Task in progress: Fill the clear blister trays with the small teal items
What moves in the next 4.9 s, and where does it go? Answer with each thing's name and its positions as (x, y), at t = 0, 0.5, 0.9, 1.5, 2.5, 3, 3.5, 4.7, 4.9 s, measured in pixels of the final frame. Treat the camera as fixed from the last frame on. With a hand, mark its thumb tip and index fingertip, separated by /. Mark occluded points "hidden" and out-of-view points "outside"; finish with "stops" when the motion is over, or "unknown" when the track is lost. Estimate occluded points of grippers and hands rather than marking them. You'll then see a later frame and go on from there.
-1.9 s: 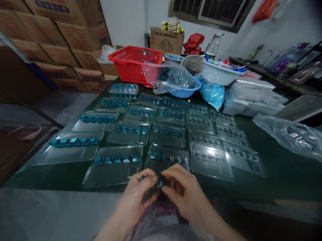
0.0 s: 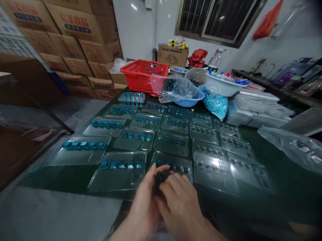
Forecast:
handful of small teal pieces: (161, 179) (160, 188) (151, 191) (152, 195) (161, 201) (164, 199) (160, 189) (165, 179) (168, 180)
small teal piece: hidden hidden (168, 186) (172, 198) (173, 195) (182, 181) (180, 167) stops
left hand: (157, 167)/(168, 167) (158, 173)/(164, 170) (169, 186)/(166, 187) (171, 195)/(171, 200) (169, 188)/(166, 191) (170, 182)/(174, 181) (161, 175)/(168, 177) (164, 172)/(170, 168) (166, 172)/(171, 165)
right hand: (161, 193)/(161, 195) (176, 188)/(176, 194) (174, 185)/(174, 189) (177, 191)/(174, 191) (184, 202)/(175, 192) (188, 183)/(185, 178) (182, 168)/(180, 169) (174, 193)/(167, 187) (176, 192)/(172, 193)

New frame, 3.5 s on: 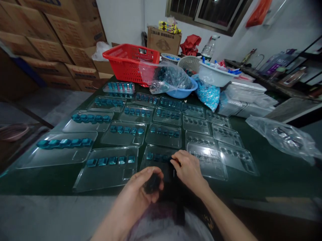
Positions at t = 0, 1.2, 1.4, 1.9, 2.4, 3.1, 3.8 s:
handful of small teal pieces: (152, 183) (157, 174) (160, 173) (156, 178) (162, 190) (158, 198) (144, 180)
small teal piece: hidden hidden hidden (167, 179) (174, 183) (171, 178) (188, 199)
left hand: (153, 170)/(160, 171) (156, 166)/(163, 162) (158, 166)/(164, 159) (163, 172)/(164, 171) (163, 176)/(168, 173) (167, 181)/(169, 189) (156, 176)/(158, 176)
right hand: (175, 160)/(173, 162) (167, 185)/(160, 181) (169, 184)/(165, 185) (174, 190)/(174, 193) (177, 185)/(179, 184) (176, 180)/(177, 180) (192, 197)/(188, 197)

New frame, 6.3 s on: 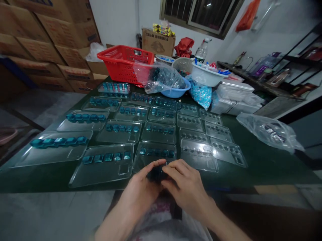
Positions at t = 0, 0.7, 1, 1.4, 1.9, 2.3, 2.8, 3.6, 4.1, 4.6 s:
handful of small teal pieces: (156, 174) (160, 177) (169, 175) (173, 172) (171, 181) (176, 173) (113, 146) (170, 188) (169, 188) hidden
small teal piece: hidden (177, 179) (183, 176) (186, 174) (184, 178) (186, 182) (203, 182) (184, 170) (180, 171) (184, 171)
left hand: (157, 167)/(164, 161) (173, 174)/(172, 173) (180, 176)/(176, 173) (184, 169)/(183, 172) (177, 168)/(177, 169) (174, 168)/(173, 166) (114, 141)/(122, 136) (180, 174)/(180, 175) (177, 173)/(175, 170) unknown
right hand: (167, 181)/(162, 173) (181, 181)/(182, 181) (190, 180)/(189, 181) (190, 178)/(189, 179) (189, 182)/(190, 184) (193, 186)/(194, 188) (208, 188)/(206, 191) (189, 167)/(188, 174) (184, 166)/(185, 175) (190, 174)/(187, 163)

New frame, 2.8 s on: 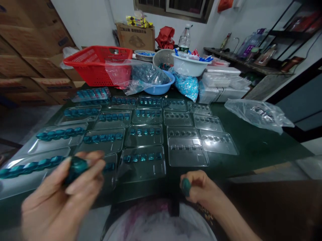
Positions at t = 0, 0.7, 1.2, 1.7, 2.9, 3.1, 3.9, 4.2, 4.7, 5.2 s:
handful of small teal pieces: (75, 169) (148, 202) (151, 200) hidden (143, 181) (140, 174) hidden hidden (155, 179) (154, 177)
small teal piece: (186, 186) (165, 177) (163, 177) (166, 178) (171, 146) stops
small teal piece: hidden hidden hidden hidden hidden hidden (161, 172) (163, 176) (167, 182) (179, 146)
left hand: (77, 164)/(87, 155) (161, 183)/(160, 184) (159, 181)/(158, 177) unknown
right hand: (190, 194)/(190, 196) (170, 172)/(170, 180) (167, 172)/(168, 181) (172, 180)/(168, 169) (175, 148)/(171, 141) (167, 160)/(166, 152) (166, 176)/(162, 175) (166, 183)/(162, 173) (170, 191)/(167, 180) (180, 148)/(181, 145)

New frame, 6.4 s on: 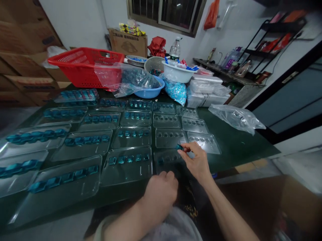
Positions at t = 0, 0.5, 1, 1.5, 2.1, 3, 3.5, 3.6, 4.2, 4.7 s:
handful of small teal pieces: hidden hidden hidden hidden hidden hidden (152, 179) (150, 186) (151, 177) (153, 180)
small teal piece: (180, 147) (170, 159) (167, 159) (167, 160) (167, 157) (167, 158) (167, 158) (169, 158) stops
clear blister tray: (172, 165) (173, 166) (168, 164) (169, 168) (173, 162) (172, 168) (176, 158) stops
left hand: (168, 188)/(172, 189) (161, 184)/(165, 188) (166, 179)/(168, 181) (165, 175)/(169, 171) (167, 175)/(171, 171) (165, 177)/(170, 174) (164, 177)/(168, 175) (156, 170)/(162, 169) (148, 163)/(159, 165) (154, 168)/(162, 168)
right hand: (181, 151)/(180, 147) (172, 161)/(170, 158) (168, 160)/(166, 159) (170, 158)/(165, 157) (172, 156)/(171, 160) (167, 157)/(168, 157) (166, 158)/(168, 159) (168, 160)/(166, 155) (167, 170)/(160, 166) (167, 174)/(164, 176)

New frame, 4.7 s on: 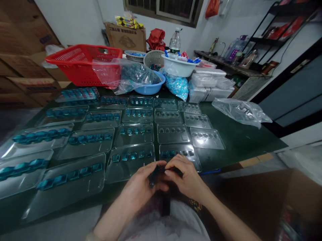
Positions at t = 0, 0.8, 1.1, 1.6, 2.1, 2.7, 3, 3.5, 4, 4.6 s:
handful of small teal pieces: (156, 176) (154, 176) (153, 178) (153, 177) (156, 178) (156, 182) (155, 183) (154, 181) (153, 173) (156, 182)
small teal piece: hidden (167, 173) (166, 173) (165, 174) (170, 176) (182, 153) (180, 152) stops
left hand: (157, 165)/(165, 164) (166, 174)/(168, 170) (163, 176)/(168, 171) (163, 174)/(169, 174) (168, 174)/(173, 179) (164, 166)/(169, 165) (164, 167)/(169, 167) (163, 166)/(169, 165) (151, 156)/(164, 156) (163, 166)/(168, 167)
right hand: (170, 171)/(167, 173) (170, 176)/(169, 180) (170, 174)/(171, 179) (170, 176)/(167, 174) (173, 181)/(173, 174) (187, 156)/(184, 153) (180, 153)/(181, 152) (178, 152)/(178, 154) (176, 159)/(170, 149) (171, 167)/(169, 166)

